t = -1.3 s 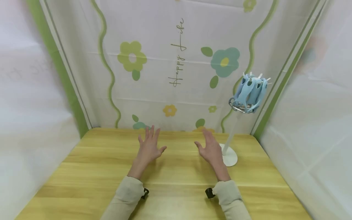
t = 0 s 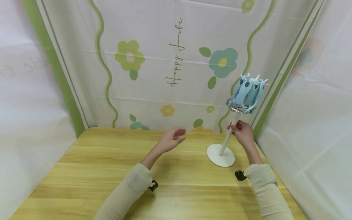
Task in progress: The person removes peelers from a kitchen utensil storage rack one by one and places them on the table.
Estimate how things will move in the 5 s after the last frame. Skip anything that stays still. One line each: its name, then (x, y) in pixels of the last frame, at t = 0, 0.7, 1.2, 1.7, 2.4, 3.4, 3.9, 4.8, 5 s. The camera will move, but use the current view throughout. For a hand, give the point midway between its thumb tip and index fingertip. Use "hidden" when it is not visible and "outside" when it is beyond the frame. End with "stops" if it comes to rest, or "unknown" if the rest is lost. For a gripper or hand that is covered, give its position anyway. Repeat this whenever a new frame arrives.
light turquoise peeler: (241, 97) (241, 97) (241, 97) (243, 95) (242, 91) (218, 113) (211, 125) (202, 144) (201, 148)
left hand: (186, 135) (218, 112) (234, 96) (242, 95) (242, 92) (219, 115) (213, 127) (204, 145) (202, 149)

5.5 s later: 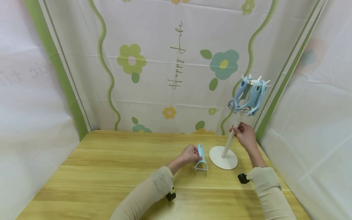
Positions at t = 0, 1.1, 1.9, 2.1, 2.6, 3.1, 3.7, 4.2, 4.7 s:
light turquoise peeler: (201, 158) (200, 165) stops
left hand: (202, 159) (201, 166) (199, 168) (199, 168) (198, 168) (196, 163) (206, 142) (214, 126) (221, 116)

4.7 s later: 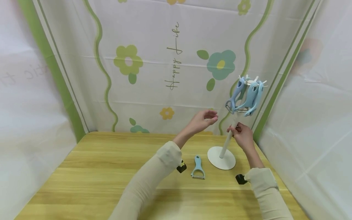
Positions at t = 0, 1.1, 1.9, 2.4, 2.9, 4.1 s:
periwinkle blue peeler: (235, 95) (235, 95) (231, 91) (222, 101) (212, 118) (201, 138)
left hand: (219, 116) (238, 95) (235, 92) (227, 102) (216, 119) (203, 140)

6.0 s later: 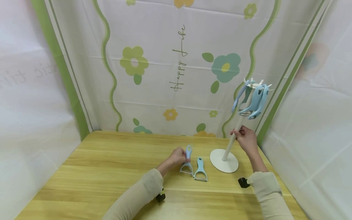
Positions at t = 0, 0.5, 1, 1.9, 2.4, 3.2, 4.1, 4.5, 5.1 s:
periwinkle blue peeler: (188, 161) (187, 165) (187, 168) stops
left hand: (189, 162) (187, 167) (187, 167) (187, 166) (187, 160) (198, 150) (238, 100) (242, 97) (243, 102)

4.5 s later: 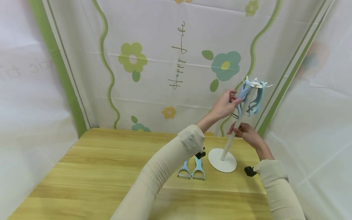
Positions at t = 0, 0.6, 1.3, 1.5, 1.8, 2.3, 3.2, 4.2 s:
periwinkle blue peeler: (241, 100) (241, 100) (237, 99) (235, 101) (224, 108) (212, 119) (201, 131) (188, 144)
left hand: (241, 96) (243, 101) (239, 100) (236, 102) (227, 109) (214, 120) (202, 133) (189, 146)

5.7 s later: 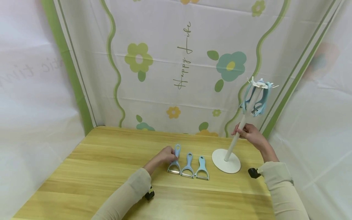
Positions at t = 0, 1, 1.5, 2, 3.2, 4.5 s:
left hand: (175, 161) (174, 162) (174, 163) (175, 157) (177, 151) (222, 126)
right hand: (237, 131) (237, 129) (241, 125) (241, 125) (240, 128) (240, 129)

